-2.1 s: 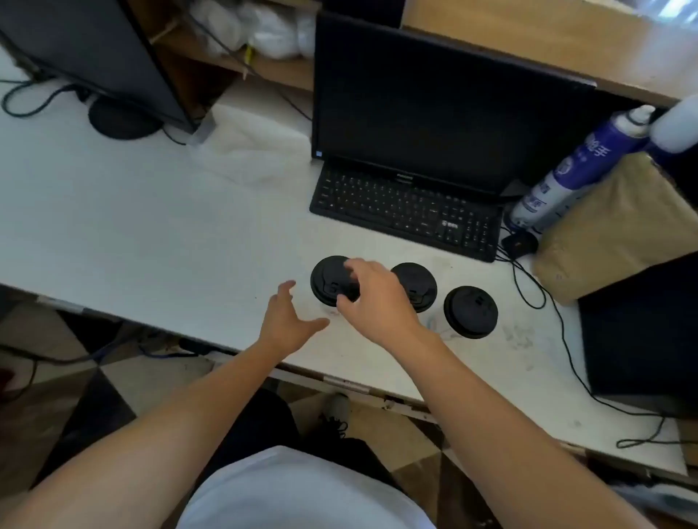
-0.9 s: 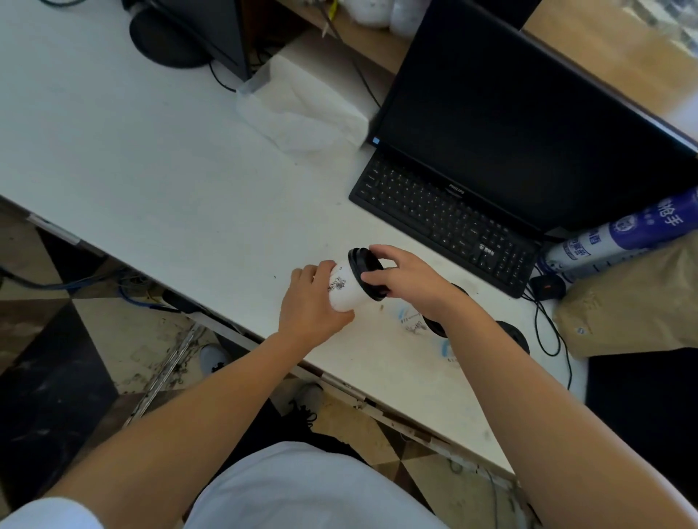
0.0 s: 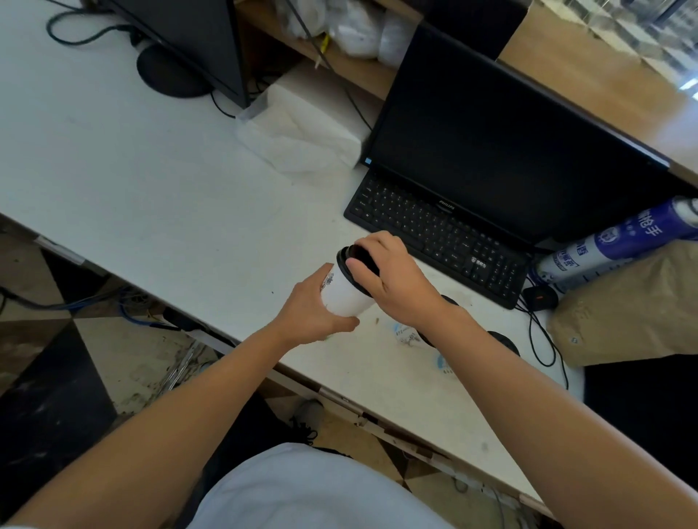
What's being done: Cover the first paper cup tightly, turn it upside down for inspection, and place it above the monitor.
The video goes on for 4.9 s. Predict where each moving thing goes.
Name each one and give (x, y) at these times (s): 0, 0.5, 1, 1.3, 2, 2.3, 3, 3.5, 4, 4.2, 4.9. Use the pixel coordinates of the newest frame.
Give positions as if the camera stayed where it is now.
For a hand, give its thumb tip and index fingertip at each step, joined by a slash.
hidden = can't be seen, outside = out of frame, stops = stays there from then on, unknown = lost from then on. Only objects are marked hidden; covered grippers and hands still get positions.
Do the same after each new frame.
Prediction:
white paper cup with black lid: (347, 284) (350, 264) (354, 266) (355, 268) (350, 247) (348, 253) (351, 274) (348, 272) (362, 285) (365, 286) (353, 278)
left hand: (359, 320)/(349, 276) (356, 297)/(332, 248) (359, 300)/(341, 249) (363, 303)/(350, 251) (369, 266)/(337, 224) (354, 273)/(334, 234) (357, 310)/(348, 254) (363, 311)/(351, 253) (364, 267)/(359, 248) (348, 235)/(374, 248) (310, 230)/(353, 260)
right hand: (350, 261)/(352, 252) (363, 239)/(367, 248) (354, 244)/(367, 246) (354, 257)/(361, 227) (344, 246)/(375, 218) (345, 250)/(365, 233) (355, 284)/(358, 244) (352, 270)/(365, 228) (393, 242)/(363, 248) (394, 246)/(368, 250) (328, 271)/(354, 245)

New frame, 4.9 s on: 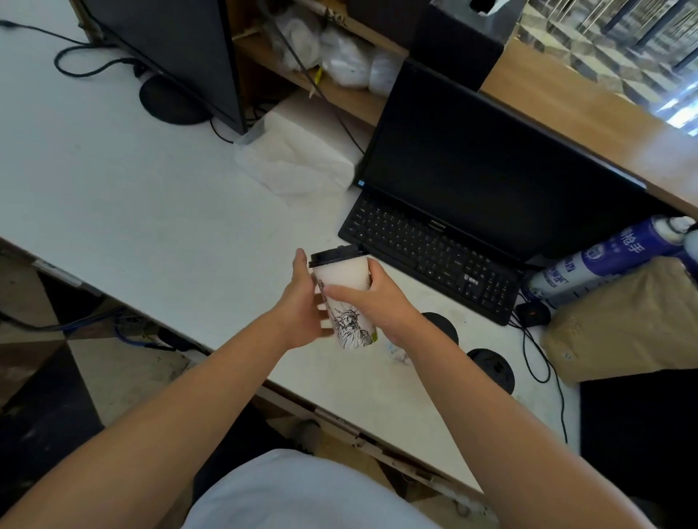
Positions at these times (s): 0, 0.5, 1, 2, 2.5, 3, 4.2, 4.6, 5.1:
white paper cup with black lid: (346, 299) (364, 238) (418, 157) (379, 196) (359, 224) (379, 202) (550, 60) (541, 72) (540, 73)
left hand: (305, 252)/(347, 280) (294, 309)/(265, 279) (295, 308)/(265, 281) (295, 306)/(266, 277) (310, 288)/(304, 255) (391, 228)/(392, 170) (579, 75)/(574, 30) (569, 86)/(559, 45) (562, 93)/(552, 48)
right hand: (322, 291)/(347, 266) (361, 261)/(351, 204) (405, 192)/(372, 153) (353, 198)/(379, 158) (346, 241)/(371, 195) (373, 214)/(398, 169) (572, 47)/(596, 21) (558, 58)/(575, 43) (548, 74)/(573, 56)

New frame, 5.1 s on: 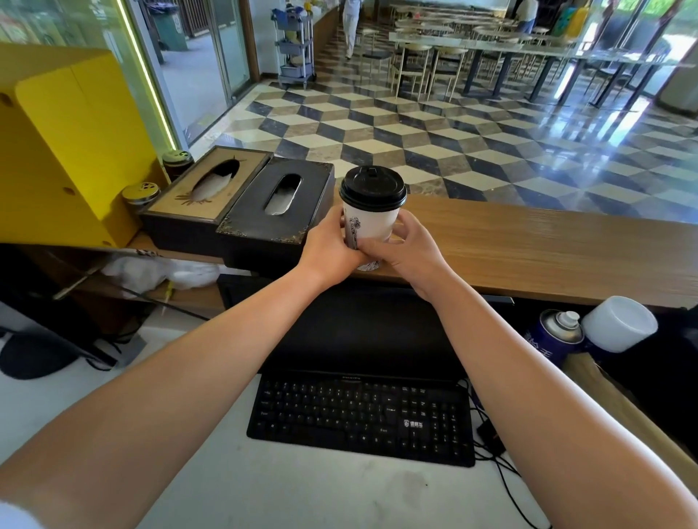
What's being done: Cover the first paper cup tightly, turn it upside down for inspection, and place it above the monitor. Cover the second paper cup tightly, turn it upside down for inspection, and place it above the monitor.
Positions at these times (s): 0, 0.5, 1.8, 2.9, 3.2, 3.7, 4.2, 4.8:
left hand: (380, 256)/(355, 216) (356, 276)/(333, 236) outside outside outside outside outside outside
right hand: (357, 246)/(380, 213) (397, 268)/(408, 243) outside (317, 524)/outside outside outside outside outside

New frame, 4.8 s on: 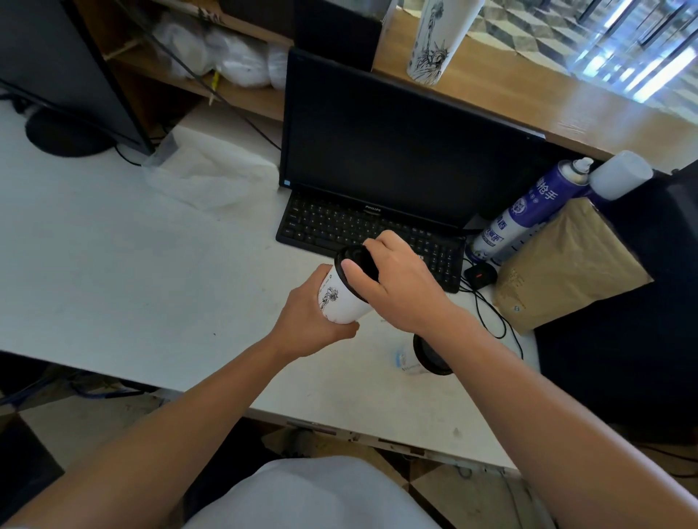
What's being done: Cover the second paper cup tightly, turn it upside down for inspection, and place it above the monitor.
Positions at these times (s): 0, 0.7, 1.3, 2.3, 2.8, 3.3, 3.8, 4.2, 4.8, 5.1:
white paper cup with black lid: (346, 288) (352, 285) (341, 281) (340, 286) (337, 287) (339, 283) (334, 266) (338, 263) (343, 260) (337, 257)
left hand: (357, 327)/(345, 279) (365, 322)/(354, 269) (363, 310)/(330, 269) (356, 321)/(331, 276) (351, 316)/(325, 275) (358, 321)/(330, 281) (361, 300)/(321, 246) (364, 299)/(328, 246) (363, 299)/(332, 241) (353, 290)/(317, 242)
right hand: (345, 259)/(369, 276) (355, 272)/(358, 238) (331, 264)/(359, 249) (332, 281)/(351, 245) (333, 265)/(353, 250) (340, 251)/(356, 248) (321, 284)/(359, 228) (329, 273)/(353, 231) (339, 268)/(349, 230) (337, 249)/(351, 231)

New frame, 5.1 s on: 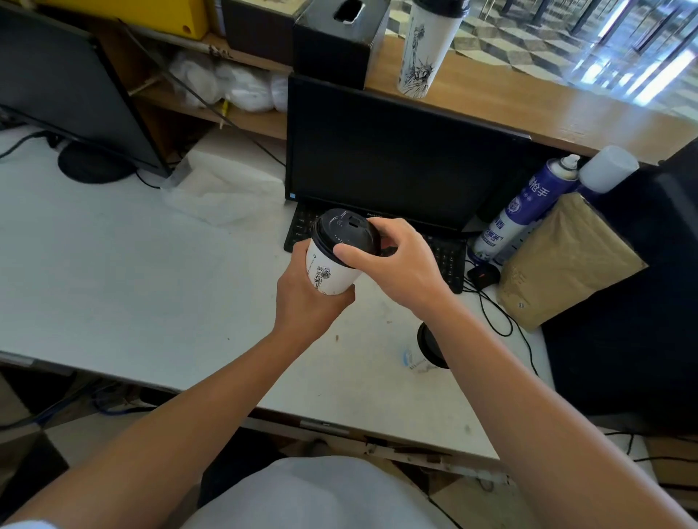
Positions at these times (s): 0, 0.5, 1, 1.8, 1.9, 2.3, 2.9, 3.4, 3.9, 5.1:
white paper cup with black lid: (338, 253) (344, 252) (357, 242) (369, 277) (365, 272) (375, 214) (369, 242) (359, 245) (354, 287) (394, 222)
left hand: (354, 285)/(320, 242) (369, 291)/(332, 244) (361, 290)/(349, 245) (288, 335)/(256, 306) (287, 336)/(256, 307) (286, 334)/(256, 307) (286, 334)/(255, 307) (285, 333)/(254, 306) (287, 335)/(256, 306) (402, 257)/(403, 212)
right hand: (336, 243)/(348, 227) (346, 251)/(357, 223) (352, 276)/(363, 245) (351, 297)/(363, 262) (348, 295)/(358, 255) (381, 226)/(343, 185) (359, 260)/(335, 232) (341, 263)/(342, 235) (340, 306)/(350, 273) (399, 241)/(411, 205)

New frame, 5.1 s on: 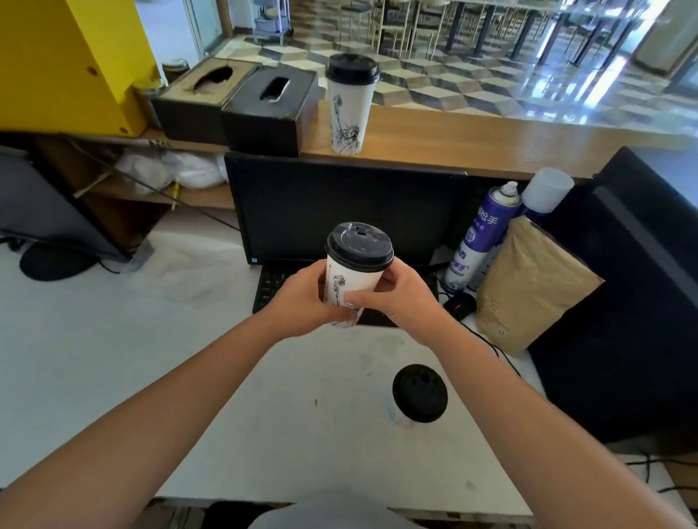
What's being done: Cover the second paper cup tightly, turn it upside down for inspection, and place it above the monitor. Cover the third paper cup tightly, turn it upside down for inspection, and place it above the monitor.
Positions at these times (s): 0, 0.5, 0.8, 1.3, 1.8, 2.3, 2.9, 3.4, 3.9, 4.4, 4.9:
white paper cup with black lid: (352, 273) (399, 159) (413, 119) (412, 127) (407, 128) (411, 133) stops
white paper cup with black lid: (417, 396) (417, 396) (417, 396) (417, 396) (417, 396) (417, 396) (417, 396) (417, 396) (422, 398) (405, 393) (375, 380)
left hand: (355, 314)/(351, 268) (412, 177)/(406, 148) (427, 130)/(416, 104) (426, 133)/(417, 112) (425, 134)/(411, 113) (426, 146)/(391, 122) (386, 282)/(391, 256) (347, 441)/(337, 387) (352, 458)/(335, 391) stops
right hand: (347, 301)/(355, 262) (396, 163)/(410, 133) (418, 101)/(427, 84) (418, 102)/(427, 92) (414, 116)/(428, 102) (428, 133)/(448, 122) (437, 270)/(432, 252) (439, 423)/(445, 388) (401, 424)/(443, 387) (378, 414)/(404, 383) (363, 386)/(372, 368)

